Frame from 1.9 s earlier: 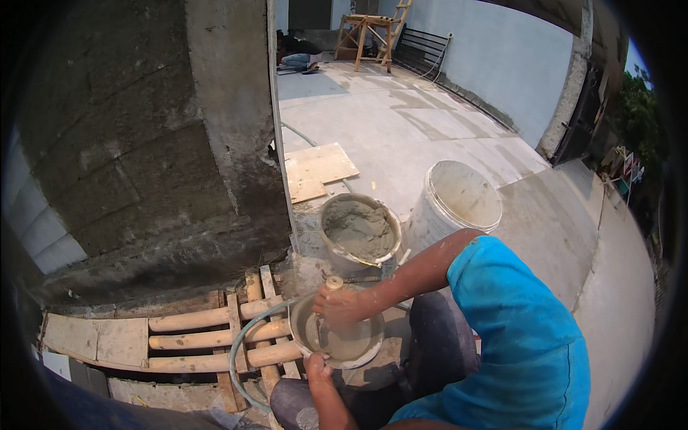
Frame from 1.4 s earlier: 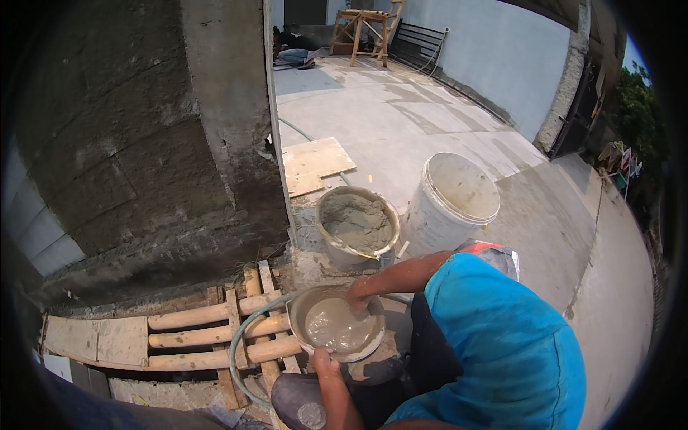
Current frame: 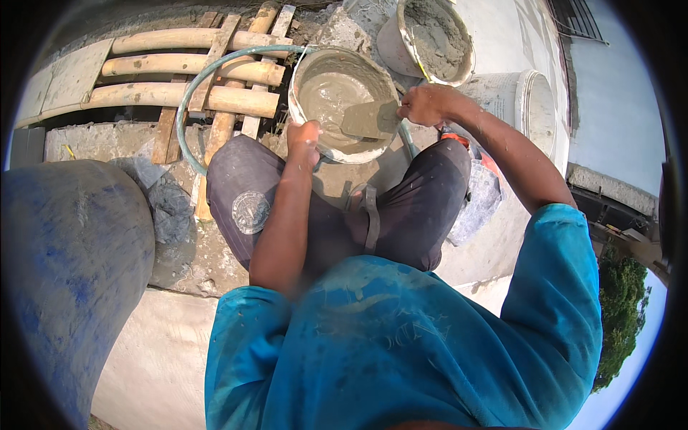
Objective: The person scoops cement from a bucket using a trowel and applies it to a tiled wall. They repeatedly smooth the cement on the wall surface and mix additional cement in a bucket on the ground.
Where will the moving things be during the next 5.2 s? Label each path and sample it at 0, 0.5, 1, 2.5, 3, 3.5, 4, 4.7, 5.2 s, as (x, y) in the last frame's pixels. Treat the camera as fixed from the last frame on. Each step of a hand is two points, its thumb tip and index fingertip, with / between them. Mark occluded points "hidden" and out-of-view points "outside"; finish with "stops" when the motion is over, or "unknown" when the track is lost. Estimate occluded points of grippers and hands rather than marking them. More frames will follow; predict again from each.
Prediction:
small cement mixing bucket: (344, 104) (348, 104) (344, 104) (354, 113) (528, 90) hidden hidden hidden hidden
wooden-handled trowel: (387, 116) (362, 57) (367, 82) (389, 131) (586, 111) hidden hidden hidden hidden
left hand: (320, 126)/(319, 113) (318, 125)/(316, 115) (319, 118)/(317, 106) (324, 146)/(321, 141) (505, 200)/(467, 157) unknown
right hand: (404, 114)/(415, 118) (356, 69)/(361, 63) (373, 81)/(376, 80) (394, 126)/(396, 119) (598, 128)/(585, 105) unknown

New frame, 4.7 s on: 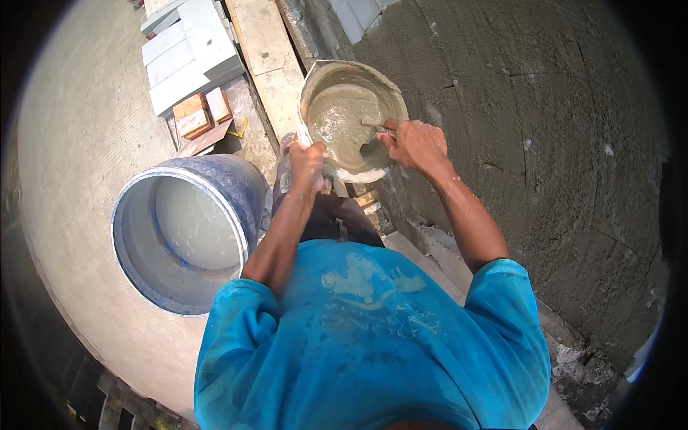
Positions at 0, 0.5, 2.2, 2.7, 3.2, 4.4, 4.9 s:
small cement mixing bucket: (351, 120) (334, 34) outside outside outside outside outside
wooden-handled trowel: (377, 130) (376, 26) outside outside outside outside outside
left hand: (322, 145)/(323, 142) (307, 53)/(304, 46) outside outside outside outside outside
right hand: (384, 138)/(391, 129) (382, 30)/(390, 27) outside outside outside outside outside

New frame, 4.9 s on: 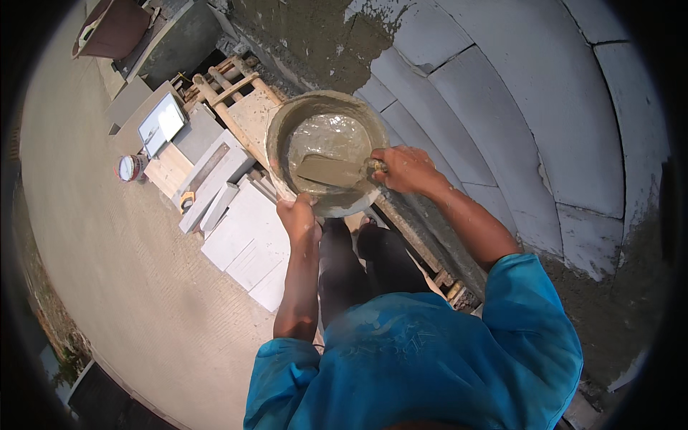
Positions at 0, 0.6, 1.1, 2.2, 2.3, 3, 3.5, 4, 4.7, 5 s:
small cement mixing bucket: (327, 153) (311, 155) (343, 135) (335, 139) (334, 144) (379, 167) (346, 178) (385, 160) (353, 192) (391, 175)
wooden-handled trowel: (353, 171) (383, 51) (389, 150) (386, 124) (392, 84) (423, 182) hidden (417, 189) hidden (425, 214)
left hand: (310, 194)/(297, 175) (292, 195)/(280, 173) (317, 185)/(296, 159) (309, 192)/(287, 163) (306, 197)/(286, 169) (349, 218)/(322, 187) (321, 240)/(298, 205) (347, 212)/(317, 175) (317, 241)/(290, 205) (352, 222)/(327, 185)
right hand: (379, 170)/(380, 155) (425, 58)/(427, 56) (399, 159)/(402, 142) (432, 143)/(426, 113) (456, 95)/(444, 73) (442, 187)/(440, 168) unknown

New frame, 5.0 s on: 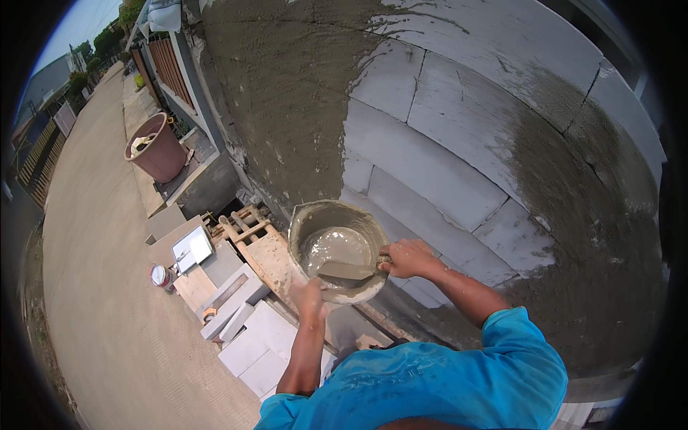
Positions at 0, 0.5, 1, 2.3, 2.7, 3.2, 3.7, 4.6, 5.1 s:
small cement mixing bucket: (339, 250) (318, 253) (309, 262) (397, 281) (392, 292) (365, 300) (378, 283) (359, 282) (343, 283)
wooden-handled trowel: (364, 270) (294, 162) (413, 95) (424, 301) (426, 275) (522, 84) (406, 276) (377, 288) (371, 185)
left hand: (319, 279)/(305, 262) (301, 285)/(285, 267) (295, 292)/(279, 274) (380, 311)/(361, 293) (379, 326)/(356, 311) (351, 337)/(328, 316) (368, 316)/(348, 302) (349, 317)/(331, 304) (335, 315)/(314, 301)
right hand: (384, 268)/(385, 258) (330, 155)/(333, 143) (437, 110)/(442, 103) (448, 296)/(445, 282) (454, 275)/(452, 261) (522, 93)/(517, 93) (423, 279)/(419, 266) (395, 286)/(392, 275) (400, 178)/(397, 174)

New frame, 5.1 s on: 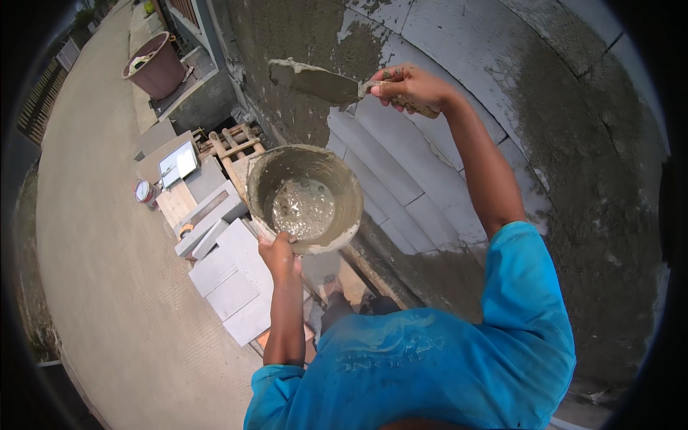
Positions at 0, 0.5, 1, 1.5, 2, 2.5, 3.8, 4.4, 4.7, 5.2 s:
small cement mixing bucket: (304, 199) (328, 198) (299, 219) (304, 223) (321, 210) (298, 246) (299, 235) (313, 213) (302, 221) (312, 221)
wooden-handled trowel: (344, 89) (353, 220) (327, 210) (357, 165) (344, 212) (314, 231) (325, 199) (329, 215) (319, 210) (333, 210)
left hand: (289, 233)/(271, 215) (315, 234)/(295, 218) (290, 248)/(277, 238) (293, 255)/(276, 240) (310, 237)/(304, 236) (296, 266)/(285, 262) (296, 253)/(285, 248) (306, 238)/(298, 234) (297, 241)/(283, 236) (303, 244)/(294, 239)
right hand: (377, 84)/(377, 84) (374, 218)/(375, 204) (355, 209)/(354, 197) (382, 167)/(386, 152) (360, 218)/(357, 207) (331, 231)/(329, 223) (338, 198)/(340, 197) (339, 220)/(337, 212) (339, 208)/(341, 202) (353, 207)/(354, 199)

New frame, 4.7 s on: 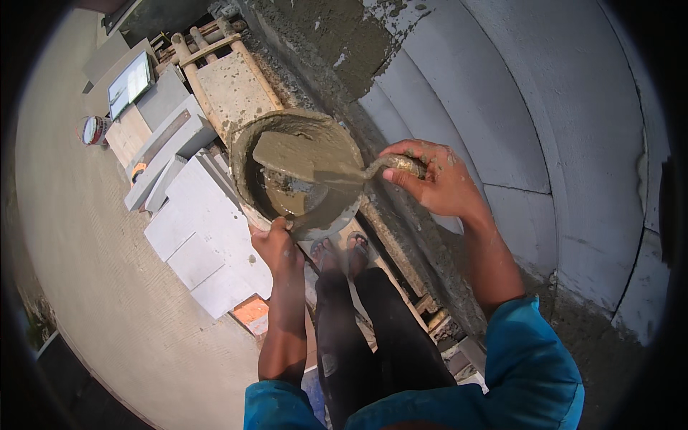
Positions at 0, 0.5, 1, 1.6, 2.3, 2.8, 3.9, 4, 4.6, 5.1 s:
small cement mixing bucket: (298, 175) (317, 182) (309, 160) (276, 192) (320, 170) (309, 207) (321, 215) (318, 224) (337, 194) (335, 228)
wooden-handled trowel: (339, 169) (370, 175) (345, 166) (387, 69) (348, 184) (363, 157) (392, 150) (456, 117) (377, 204) (439, 180)
left hand: (285, 219)/(260, 202) (298, 231)/(279, 214) (297, 204)/(279, 193) (268, 226)/(250, 214) (306, 211)/(292, 200) (302, 238)/(285, 228) (310, 252)/(288, 237) (304, 260)/(281, 243) (320, 240)/(297, 226) (318, 274)/(292, 252)
right hand: (385, 175)/(388, 157) (419, 182)/(419, 160) (371, 186)/(370, 170) (374, 72)/(390, 63) (365, 195)/(364, 182) (381, 160)/(385, 154) (418, 163)/(420, 155) (458, 139)/(461, 127) (412, 226)/(414, 209) (480, 199)/(481, 174)

